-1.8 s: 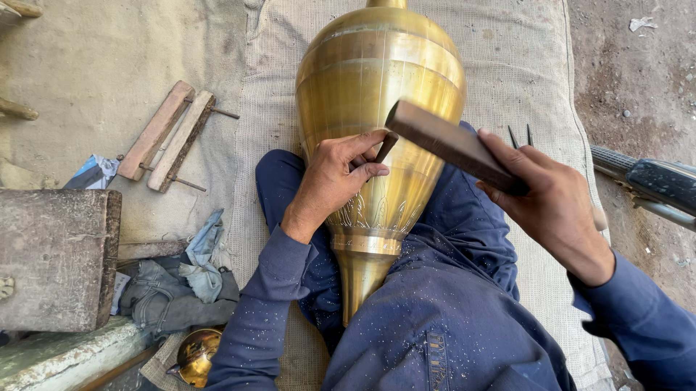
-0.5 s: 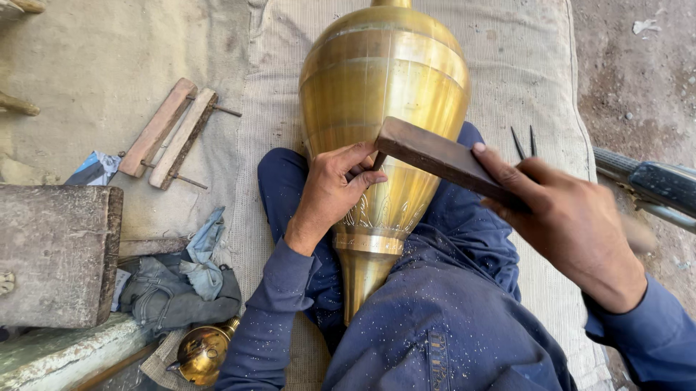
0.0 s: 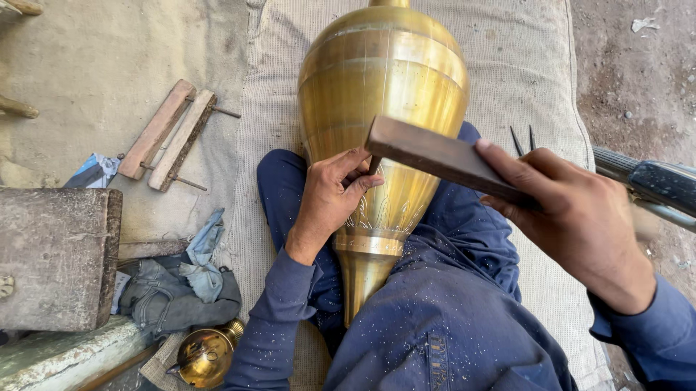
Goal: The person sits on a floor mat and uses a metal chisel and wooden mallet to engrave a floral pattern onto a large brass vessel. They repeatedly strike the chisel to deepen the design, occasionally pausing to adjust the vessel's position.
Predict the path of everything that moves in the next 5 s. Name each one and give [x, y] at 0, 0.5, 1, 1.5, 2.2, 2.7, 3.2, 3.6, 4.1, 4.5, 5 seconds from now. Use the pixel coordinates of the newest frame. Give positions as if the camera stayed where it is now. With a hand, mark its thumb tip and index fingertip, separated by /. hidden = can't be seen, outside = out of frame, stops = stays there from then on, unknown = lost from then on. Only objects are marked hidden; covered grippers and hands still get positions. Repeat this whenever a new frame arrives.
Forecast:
metal chisel: [373, 168] [368, 166] [342, 173] [346, 190] [364, 177] [401, 182] [404, 183] [385, 173] [344, 177] [351, 172] [354, 170]
dark wooden mallet bar: [502, 177] [497, 169] [506, 164] [488, 155] [518, 156] [510, 226] [512, 227] [523, 171] [522, 157] [482, 134] [477, 135]
left hand: [383, 182]/[379, 143] [380, 179]/[372, 147] [360, 175]/[340, 156] [362, 186]/[337, 175] [379, 180]/[362, 147] [401, 198]/[418, 163] [404, 197]/[423, 166] [393, 186]/[388, 152] [364, 176]/[342, 157] [367, 175]/[348, 149] [370, 175]/[347, 152]
right hand: [478, 203]/[477, 140] [477, 212]/[470, 146] [478, 191]/[466, 129] [461, 170]/[415, 135] [500, 190]/[462, 134] [493, 239]/[522, 184] [492, 239]/[522, 194] [502, 196]/[497, 136] [496, 173]/[455, 133] [467, 163]/[436, 106] [477, 158]/[423, 111]

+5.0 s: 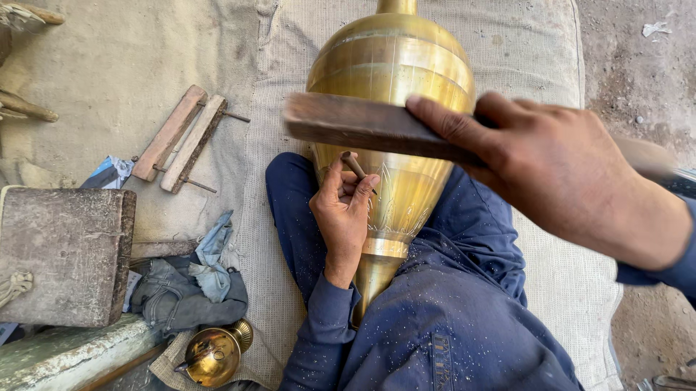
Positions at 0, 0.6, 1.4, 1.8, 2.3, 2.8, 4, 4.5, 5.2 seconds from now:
metal chisel: [360, 173] [363, 177] [367, 182] [372, 185] [385, 179] [398, 172] [417, 182] [410, 176] [405, 187]
dark wooden mallet bar: [478, 139] [512, 142] [506, 158] [521, 170] [482, 183] [494, 221] [512, 229] [510, 234] [529, 230]
left hand: [375, 178]/[353, 155] [378, 181]/[356, 153] [382, 185]/[358, 157] [385, 185]/[376, 187] [385, 189]/[376, 189] [406, 185]/[408, 149] [415, 197]/[438, 168] [409, 195]/[427, 159] [405, 201]/[427, 168]
right hand: [478, 161]/[426, 116] [494, 169]/[450, 122] [489, 188]/[451, 140] [502, 193]/[457, 147] [481, 221]/[450, 156] [472, 242]/[496, 180] [492, 246]/[521, 199] [486, 255]/[515, 203] [487, 241]/[514, 205]

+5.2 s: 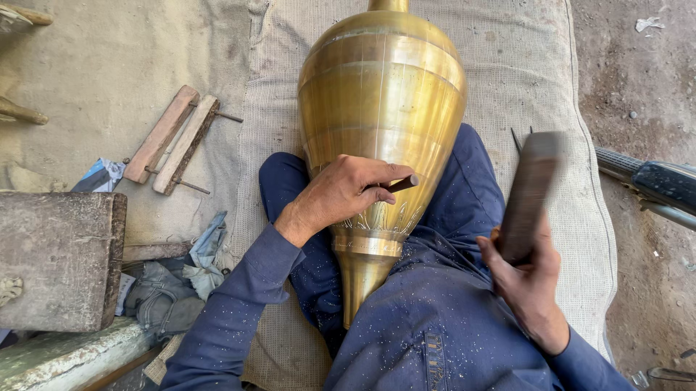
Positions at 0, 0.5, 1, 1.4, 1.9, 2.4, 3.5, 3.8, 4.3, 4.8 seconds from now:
metal chisel: [394, 187] [394, 188] [385, 179] [392, 186] [402, 204] [393, 187] [371, 175] [362, 172] [350, 182] [346, 180]
dark wooden mallet bar: [520, 228] [486, 237] [486, 235] [477, 235] [490, 249] [490, 229] [498, 188] [487, 173] [491, 155] [463, 152]
left hand: [394, 202]/[415, 167] [392, 202]/[412, 169] [388, 197]/[401, 163] [389, 195]/[416, 173] [387, 195]/[418, 198] [390, 197]/[412, 174] [378, 187]/[377, 153] [375, 186]/[367, 152] [361, 183]/[350, 178] [360, 186]/[347, 169]
right hand: [478, 240]/[504, 203] [477, 255]/[506, 205] [470, 256]/[495, 203] [461, 249]/[484, 204] [473, 253]/[499, 232] [470, 246]/[497, 199] [476, 214]/[482, 147] [472, 197]/[459, 128] [452, 188]/[412, 132] [456, 181]/[414, 126]

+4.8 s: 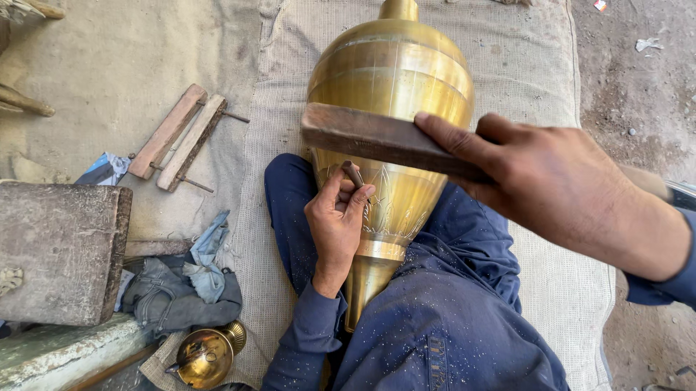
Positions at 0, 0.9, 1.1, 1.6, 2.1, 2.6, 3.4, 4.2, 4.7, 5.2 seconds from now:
metal chisel: [358, 181] [361, 189] [362, 187] [381, 187] [393, 178] [397, 177] [423, 190] [423, 202] [366, 183] [374, 184]
dark wooden mallet bar: [478, 157] [526, 158] [474, 161] [530, 181] [532, 186] [536, 196] [547, 241] [532, 257] [500, 234] [515, 189]
left hand: [371, 188]/[359, 171] [378, 190]/[355, 174] [378, 186]/[355, 175] [391, 185]/[382, 186] [405, 186]/[396, 158] [409, 191]/[401, 156] [423, 203]/[440, 173] [417, 212]/[445, 190] [380, 185]/[362, 164] [378, 189]/[358, 173]
right hand: [469, 185]/[431, 130] [490, 163]/[432, 127] [475, 185]/[426, 138] [509, 201]/[450, 158] [516, 219]/[503, 154] [510, 221]/[511, 149] [512, 257]/[539, 202] [493, 270]/[531, 229] [485, 250]/[497, 198] [476, 201]/[427, 160]

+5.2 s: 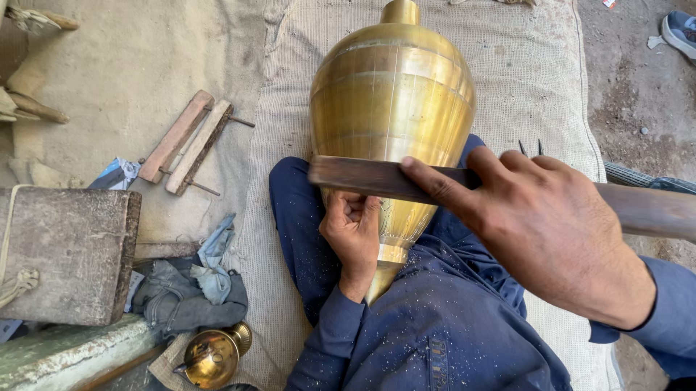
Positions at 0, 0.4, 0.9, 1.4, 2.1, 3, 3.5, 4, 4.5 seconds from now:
metal chisel: [371, 188] [377, 189] [405, 192] [400, 187] [400, 195] [382, 190] [372, 188] [381, 184] [377, 184]
dark wooden mallet bar: [506, 193] [523, 198] [526, 241] [489, 253] [504, 231] [443, 181] [501, 178] [494, 181] [494, 180]
left hand: [374, 193]/[356, 178] [388, 192]/[381, 182] [406, 205]/[419, 176] [399, 202]/[417, 173] [400, 206]/[420, 182] [369, 191]/[357, 189] [383, 198]/[376, 166] [391, 198]/[383, 164] [389, 198]/[378, 161]
right hand: [469, 205]/[418, 166] [483, 228]/[460, 170] [496, 261]/[521, 206] [474, 265]/[501, 216] [482, 247]/[510, 200] [447, 210]/[403, 160] [481, 191]/[460, 141] [478, 207]/[464, 153] [480, 212]/[466, 152]

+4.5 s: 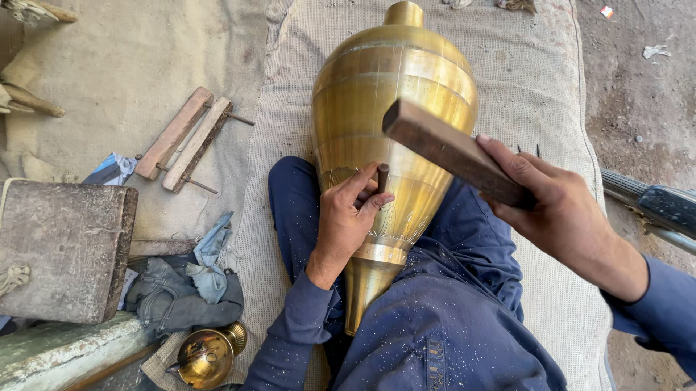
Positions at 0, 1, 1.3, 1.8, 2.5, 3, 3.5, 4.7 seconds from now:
metal chisel: [382, 184] hidden hidden [361, 209] [382, 201] [398, 195] [418, 205] [377, 186]
dark wooden mallet bar: [500, 181] [514, 190] [464, 199] [531, 182] [523, 206] [526, 226] [525, 245] [496, 184]
left hand: [393, 198]/[384, 160] [378, 204]/[366, 202] [370, 209]/[359, 207] [376, 207]/[352, 195] [384, 201]/[375, 204] [408, 205]/[408, 169] [419, 218]/[439, 188] [393, 195]/[383, 183]
right hand: [485, 214]/[473, 153] [482, 202]/[421, 172] [474, 214]/[394, 186] [482, 188]/[425, 156] [512, 208]/[434, 175] [510, 250]/[507, 190] [508, 258]/[536, 213] [491, 219]/[468, 156]

